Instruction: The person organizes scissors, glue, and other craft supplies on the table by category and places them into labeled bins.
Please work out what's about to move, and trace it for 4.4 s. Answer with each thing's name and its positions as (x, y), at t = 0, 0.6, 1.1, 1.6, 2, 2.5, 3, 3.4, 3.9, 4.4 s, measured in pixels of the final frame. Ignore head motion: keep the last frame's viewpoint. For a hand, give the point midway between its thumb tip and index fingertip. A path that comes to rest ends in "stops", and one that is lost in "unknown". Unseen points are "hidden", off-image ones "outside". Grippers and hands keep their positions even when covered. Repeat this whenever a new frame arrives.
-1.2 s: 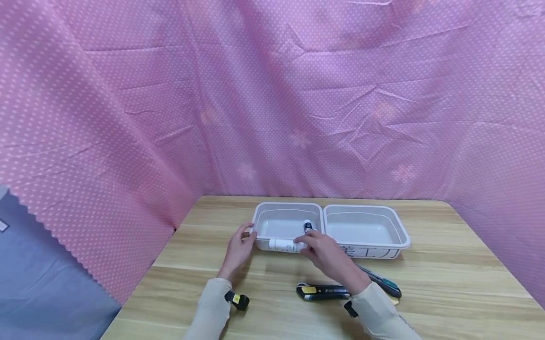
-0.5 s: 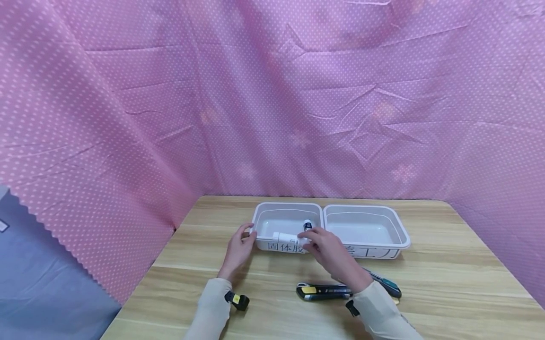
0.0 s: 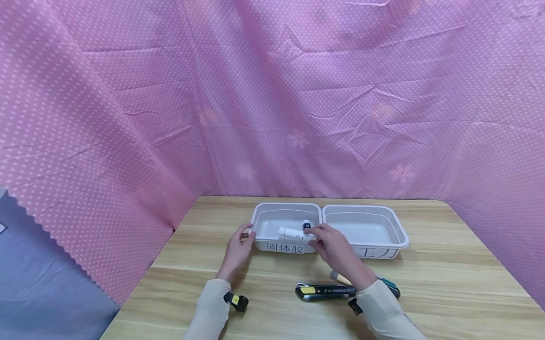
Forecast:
white glue stick: (293, 232) (299, 228) (301, 229) (305, 233) (285, 226) stops
right hand: (302, 238) (309, 234) (310, 236) (311, 235) (311, 235) (309, 236) (320, 260) (326, 281) (329, 295) (330, 297)

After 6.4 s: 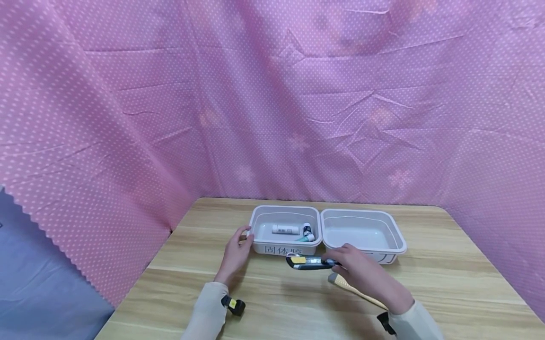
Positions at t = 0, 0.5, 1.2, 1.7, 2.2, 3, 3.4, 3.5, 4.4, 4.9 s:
black and yellow utility knife: (317, 263) (315, 250) (326, 235) (339, 225) (346, 224) (351, 227) (352, 231) (353, 232) (355, 234) (358, 245)
right hand: (322, 266) (321, 251) (332, 240) (345, 230) (351, 229) (355, 233) (356, 235) (357, 236) (361, 237) (364, 232)

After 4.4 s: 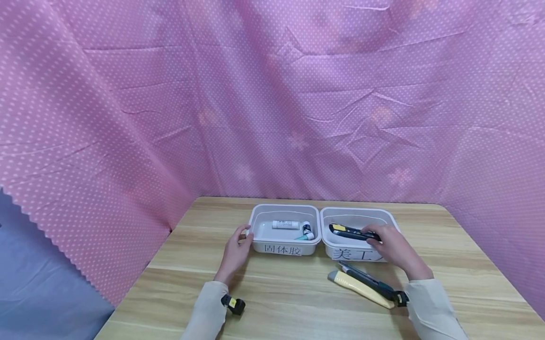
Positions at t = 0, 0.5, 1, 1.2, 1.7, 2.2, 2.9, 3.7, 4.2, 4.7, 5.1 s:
black and yellow utility knife: (354, 233) (357, 245) hidden hidden hidden hidden hidden hidden hidden hidden hidden
right hand: (360, 237) (363, 231) (360, 232) (354, 241) (348, 246) (347, 244) (349, 244) (364, 272) (369, 283) (370, 287) (369, 282)

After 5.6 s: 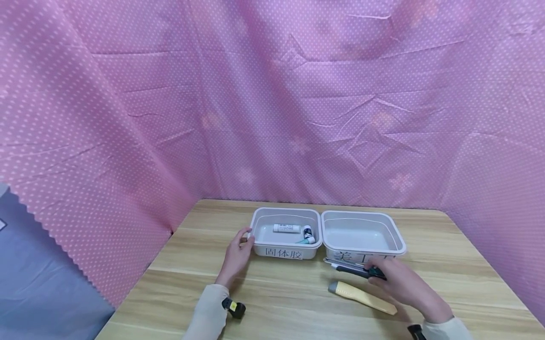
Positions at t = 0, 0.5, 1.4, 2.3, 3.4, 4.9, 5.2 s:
black and teal utility knife: (356, 269) (353, 254) (350, 234) (352, 226) (356, 229) (356, 236) (361, 243)
right hand: (363, 276) (359, 261) (355, 240) (357, 233) (361, 236) stops

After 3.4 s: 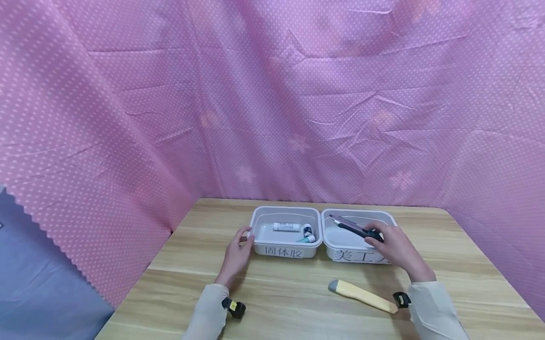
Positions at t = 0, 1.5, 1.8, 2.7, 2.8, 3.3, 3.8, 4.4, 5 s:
black and teal utility knife: (356, 229) (358, 233) (362, 241) (355, 254) stops
right hand: (361, 235) (362, 235) (363, 235) (364, 232) (364, 231) (363, 230) (357, 250) (356, 290) (361, 303)

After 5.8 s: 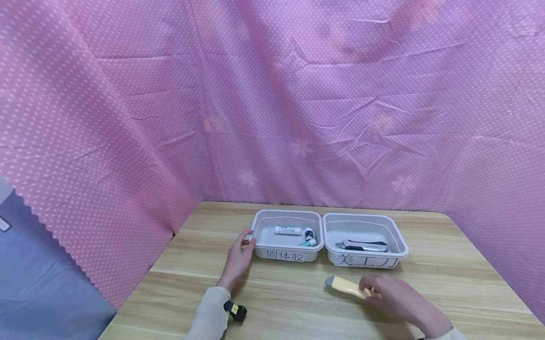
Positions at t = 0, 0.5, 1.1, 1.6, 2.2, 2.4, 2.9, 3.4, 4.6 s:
pale yellow utility knife: (359, 292) (354, 278) (345, 264) (340, 249) (342, 237) (344, 234) (349, 228) (354, 226) (358, 232)
right hand: (359, 297) (353, 284) (345, 267) (342, 255) (342, 244) (344, 240) (351, 233) (357, 231) (360, 237)

